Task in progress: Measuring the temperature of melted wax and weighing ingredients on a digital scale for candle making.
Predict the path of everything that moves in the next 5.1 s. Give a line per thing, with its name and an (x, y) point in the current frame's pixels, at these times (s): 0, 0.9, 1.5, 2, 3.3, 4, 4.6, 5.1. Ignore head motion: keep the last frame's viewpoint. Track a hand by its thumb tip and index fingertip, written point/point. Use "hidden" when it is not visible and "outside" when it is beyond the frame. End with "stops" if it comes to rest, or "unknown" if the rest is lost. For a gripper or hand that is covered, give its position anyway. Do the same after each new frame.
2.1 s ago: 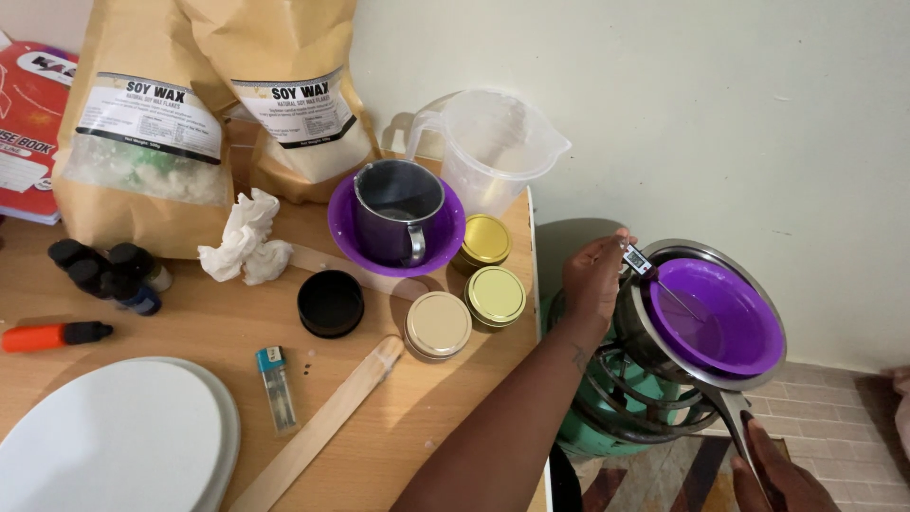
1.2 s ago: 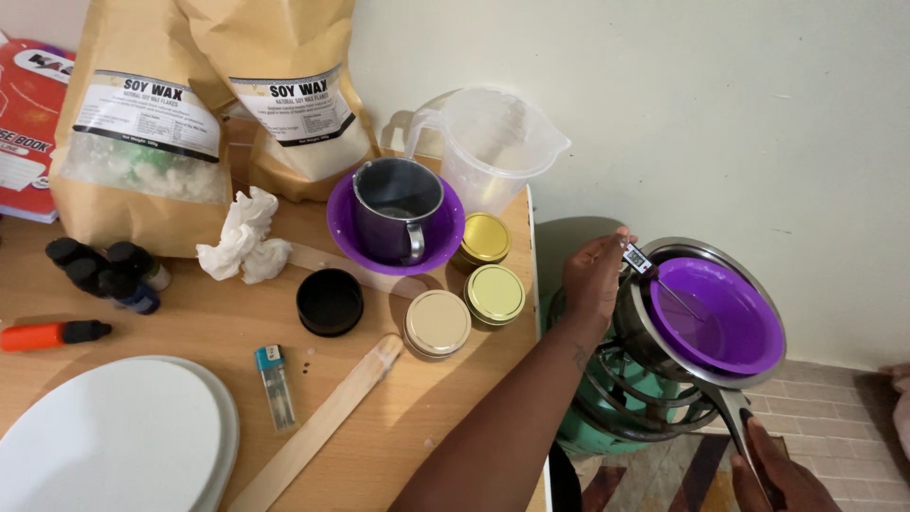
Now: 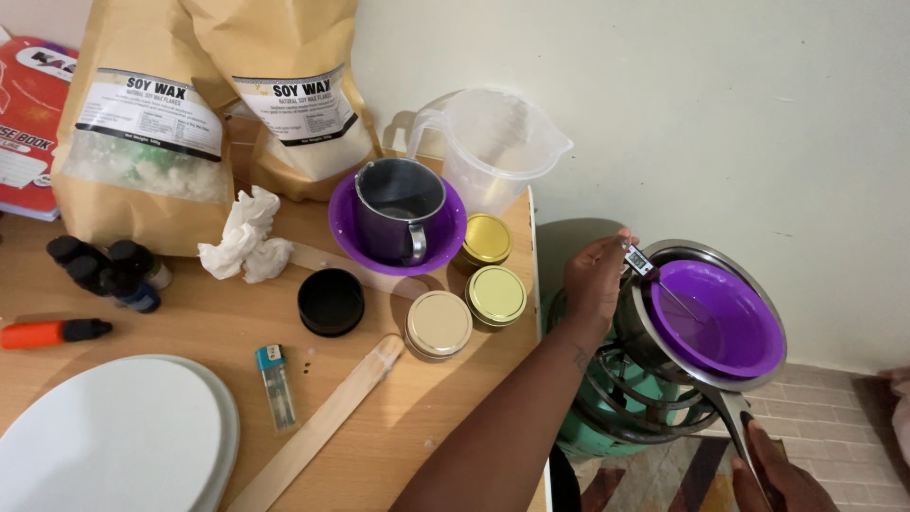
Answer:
digital probe thermometer: (651, 274) (652, 274) (653, 273) (653, 273) (652, 272) (645, 268) (620, 358) (425, 398)
steel saucepan with long handle: (700, 320) (700, 320) (700, 320) (700, 320) (701, 320) (700, 325) (732, 393) (732, 393)
left hand: (626, 237)/(631, 234) (625, 237)/(630, 233) (628, 238)/(632, 235) (629, 237)/(634, 235) (628, 235)/(633, 235) (611, 230)/(623, 237) (542, 367)/(558, 372) (449, 460)/(442, 443)
right hand: (737, 468)/(752, 419) (737, 465)/(752, 418) (736, 467)/(750, 417) (736, 466)/(751, 417) (738, 465)/(755, 416) (733, 464)/(747, 423) outside (446, 465)/(443, 440)

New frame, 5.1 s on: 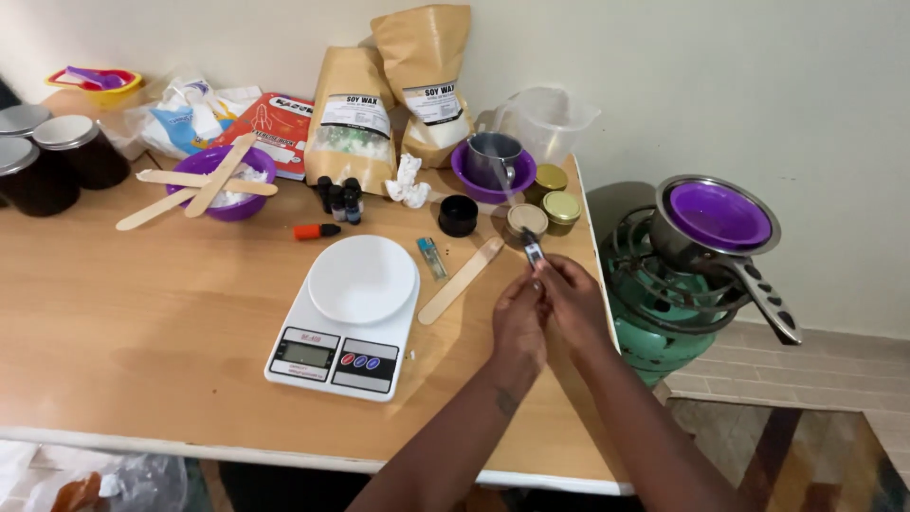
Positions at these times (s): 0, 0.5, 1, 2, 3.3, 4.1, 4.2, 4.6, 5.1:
digital probe thermometer: (526, 236) (527, 219) (521, 224) (527, 222) (506, 232) (514, 229) stops
large crumpled white tissue: (402, 178) (402, 178) (408, 167) (465, 224) (488, 223) (465, 218) (461, 217) (450, 214) (444, 212)
left hand: (542, 280)/(537, 273) (462, 248)/(452, 235) (404, 190)/(392, 183) (441, 214)/(437, 212) (486, 233)/(480, 215) (458, 224)/(454, 208) (455, 224)/(452, 207) (442, 224)/(437, 205) (437, 223)/(432, 206)
right hand: (544, 261)/(539, 258) (548, 235)/(545, 240) (546, 236)/(545, 244) (556, 233)/(550, 242) (539, 234)/(536, 242) (550, 228)/(547, 236) (551, 227)/(547, 236) stops

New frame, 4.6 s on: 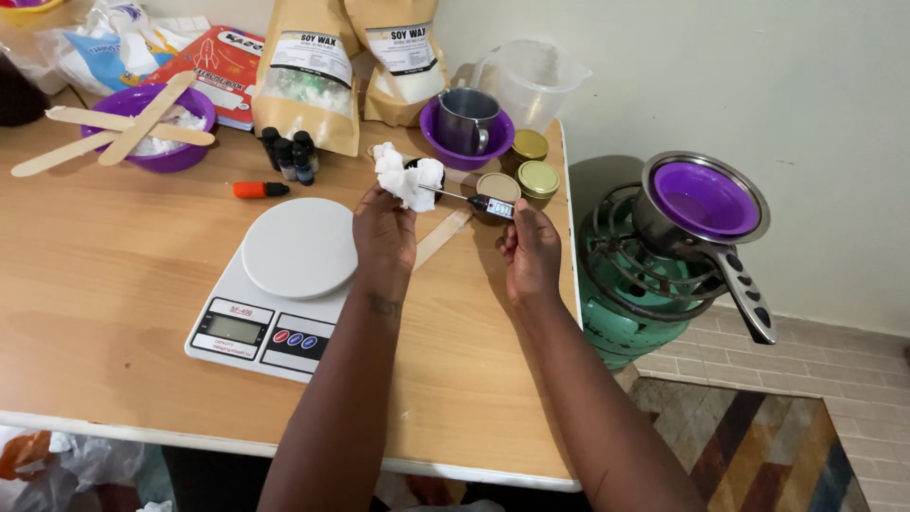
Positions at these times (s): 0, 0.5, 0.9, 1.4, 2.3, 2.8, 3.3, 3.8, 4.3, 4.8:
digital probe thermometer: (478, 202) (479, 200) (477, 202) (481, 200) (505, 196) (494, 194) (479, 200) (484, 202) (494, 200) (493, 201)
large crumpled white tissue: (409, 181) (403, 178) (398, 176) (395, 175) (376, 173) (450, 193) (456, 196) (397, 177) (356, 156) (352, 150)
left hand: (399, 190)/(395, 169) (394, 189)/(389, 169) (390, 188)/(384, 171) (388, 190)/(383, 173) (372, 179)/(362, 165) (446, 197)/(440, 186) (458, 206)/(451, 182) (398, 177)/(387, 155) (357, 163)/(347, 163) (403, 174)/(381, 160)
right hand: (519, 202)/(514, 214) (522, 202)/(517, 213) (520, 201)/(516, 214) (523, 202)/(517, 213) (540, 200)/(532, 217) (531, 199)/(525, 217) (510, 208)/(508, 216) (519, 205)/(515, 216) (527, 203)/(526, 220) (526, 203)/(526, 221)

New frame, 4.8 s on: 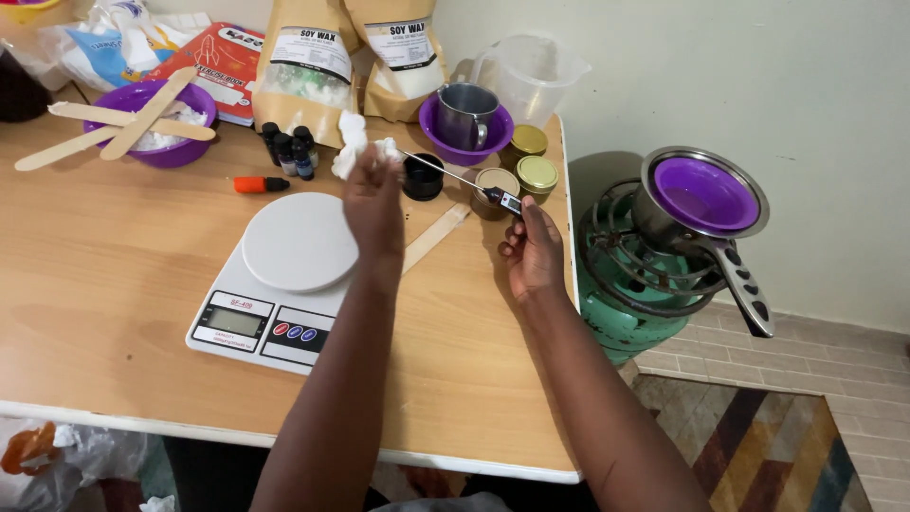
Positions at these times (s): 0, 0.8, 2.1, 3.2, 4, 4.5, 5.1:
digital probe thermometer: (492, 195) (486, 198) (492, 196) (503, 195) (497, 213) (503, 213) (507, 198)
left hand: (402, 169)/(380, 155) (408, 169)/(410, 163) (390, 165)/(393, 155) (394, 163)/(398, 153) (489, 208)/(488, 192) (487, 205)/(493, 193) (364, 137)/(372, 103)
right hand: (524, 197)/(524, 216) (520, 198)/(522, 216) (525, 197)/(526, 218) (526, 197)/(524, 220) (504, 217)/(495, 229) (506, 211)/(497, 224) (528, 201)/(521, 211)

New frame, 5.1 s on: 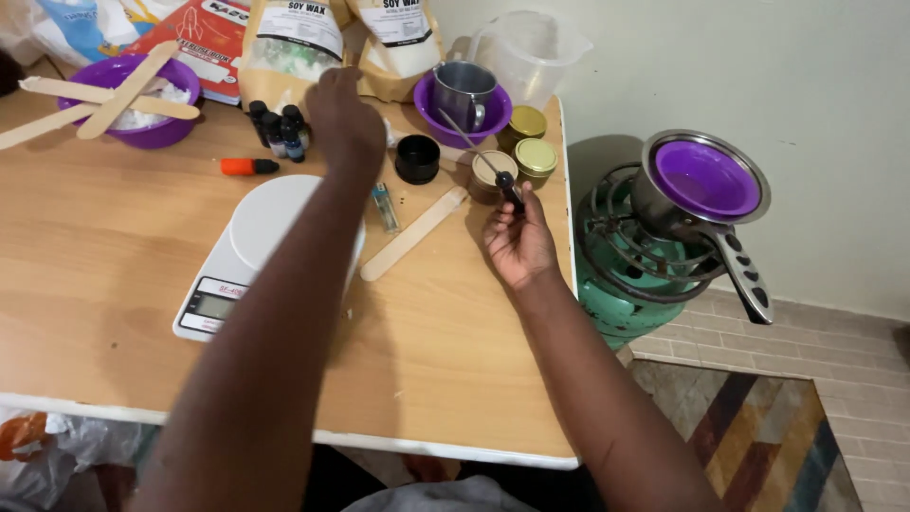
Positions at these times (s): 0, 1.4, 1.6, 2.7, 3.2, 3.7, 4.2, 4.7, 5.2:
digital probe thermometer: (505, 181) (516, 176) (516, 174) (517, 180) (520, 184) (514, 190) (511, 194) (518, 190) (527, 185)
large crumpled white tissue: (342, 137) (342, 137) (359, 143) (257, 104) outside outside outside outside outside
small crumpled white tissue: (388, 134) (405, 117) (343, 114) hidden hidden hidden hidden (9, 101) (5, 109)
left hand: (356, 115)/(364, 79) (413, 130)/(395, 111) (348, 113)/(331, 106) (273, 93)/(270, 89) outside outside outside (19, 125)/outside outside
right hand: (525, 184)/(519, 194) (542, 179)/(524, 196) (542, 176)/(524, 194) (538, 187)/(526, 197) (531, 188)/(517, 195) (522, 193)/(511, 205) (521, 196)/(506, 204) (526, 193)/(512, 201) (534, 189)/(519, 198)

